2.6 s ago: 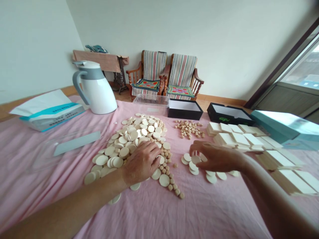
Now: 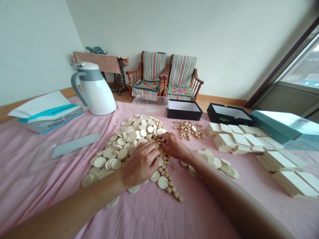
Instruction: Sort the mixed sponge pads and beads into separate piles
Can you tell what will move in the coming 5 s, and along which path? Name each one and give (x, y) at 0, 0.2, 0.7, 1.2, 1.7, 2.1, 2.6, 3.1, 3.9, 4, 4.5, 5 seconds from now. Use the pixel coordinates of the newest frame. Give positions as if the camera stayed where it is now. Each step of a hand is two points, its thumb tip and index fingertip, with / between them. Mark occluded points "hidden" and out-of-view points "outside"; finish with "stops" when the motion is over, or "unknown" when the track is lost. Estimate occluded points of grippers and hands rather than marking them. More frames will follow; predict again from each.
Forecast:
round cream sponge pad: hidden hidden (168, 136) (168, 136) (168, 136) (167, 136) (193, 153) hidden hidden hidden hidden hidden
right hand: (164, 143)/(158, 140) (165, 138)/(161, 139) (194, 134)/(191, 136) (194, 130)/(192, 128) (196, 143)/(196, 148) (168, 140)/(167, 135) (197, 155)/(191, 153) (172, 148)/(168, 150) (166, 137)/(165, 134) (170, 136)/(166, 135) (183, 151)/(178, 152) (177, 148)/(172, 147)

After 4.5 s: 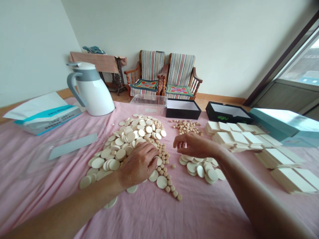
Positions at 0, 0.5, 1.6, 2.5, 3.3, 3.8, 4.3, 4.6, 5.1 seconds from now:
left hand: (157, 157)/(159, 159) (158, 157)/(159, 159) (155, 166)/(158, 168) (153, 167)/(161, 163) (154, 166)/(161, 164) (151, 165)/(157, 167) stops
right hand: (182, 150)/(177, 151) (176, 147)/(171, 146) (180, 160)/(175, 162) (174, 167)/(173, 174) (175, 165)/(173, 169) (199, 134)/(196, 133) (173, 146)/(163, 145) (169, 144)/(163, 144) (178, 141)/(172, 140)

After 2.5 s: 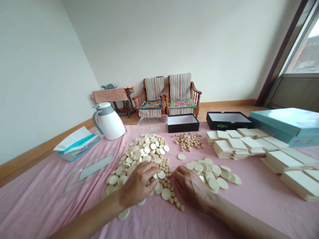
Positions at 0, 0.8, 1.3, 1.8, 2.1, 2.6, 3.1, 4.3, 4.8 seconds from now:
right hand: (175, 179)/(175, 185) (176, 177)/(175, 181) (198, 145)/(194, 145) (174, 159)/(166, 159) (171, 158)/(166, 158) (179, 154)/(174, 154) (176, 157)/(171, 157) (185, 144)/(181, 142) (174, 148)/(171, 148)

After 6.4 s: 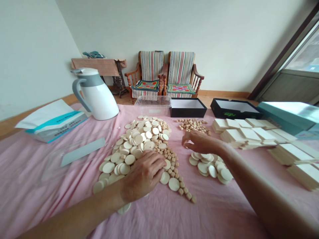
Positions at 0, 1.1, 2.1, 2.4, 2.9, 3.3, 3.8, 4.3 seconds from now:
left hand: (164, 168)/(168, 169) (163, 169)/(167, 169) (164, 168)/(168, 168) (164, 168)/(168, 168) (164, 168)/(167, 169) (157, 158)/(159, 160) stops
right hand: (188, 144)/(184, 148) (205, 152)/(196, 149) (173, 133)/(170, 130) (173, 134)/(170, 132) (181, 124)/(178, 122) (170, 128)/(168, 127) (181, 146)/(177, 146) (187, 145)/(183, 145)

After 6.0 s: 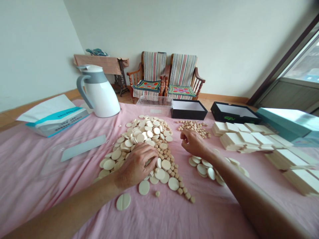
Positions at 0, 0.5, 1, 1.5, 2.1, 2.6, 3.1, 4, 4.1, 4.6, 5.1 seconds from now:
small wooden bead: hidden hidden hidden hidden (179, 163) (190, 130) hidden hidden hidden hidden hidden
small wooden bead: hidden hidden hidden hidden hidden hidden hidden (176, 160) (176, 160) (191, 137) hidden
left hand: (157, 157)/(160, 160) (158, 157)/(161, 159) (164, 171)/(165, 162) (168, 203)/(171, 185) (167, 185)/(167, 182) (166, 183)/(169, 180) (165, 182)/(168, 181) (164, 175)/(167, 174) (164, 175)/(167, 173) (162, 171)/(165, 171) (162, 170)/(167, 170)
right hand: (187, 142)/(182, 140) (190, 139)/(188, 140) (190, 210)/(184, 182) (178, 178)/(174, 172) (182, 163)/(180, 163) (193, 133)/(189, 133) (184, 150)/(180, 152) (182, 164)/(177, 161) (182, 162)/(177, 160) (195, 139)/(192, 139) (178, 150)/(174, 151)

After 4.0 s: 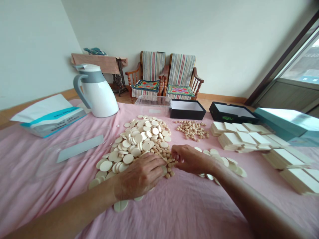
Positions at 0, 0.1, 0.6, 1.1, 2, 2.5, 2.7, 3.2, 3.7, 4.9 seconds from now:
small wooden bead: (174, 160) (174, 160) (190, 137) hidden hidden hidden hidden hidden hidden hidden
left hand: (162, 176)/(165, 174) (162, 176)/(165, 174) (160, 171)/(163, 172) (161, 171)/(165, 170) stops
right hand: (180, 164)/(175, 161) (180, 162)/(175, 161) (193, 139)/(190, 139) (176, 151)/(173, 152) (179, 160)/(174, 159) (192, 140)/(188, 138) (176, 154)/(169, 153) (176, 155)/(171, 157) (200, 132)/(193, 129) (175, 143)/(170, 144)

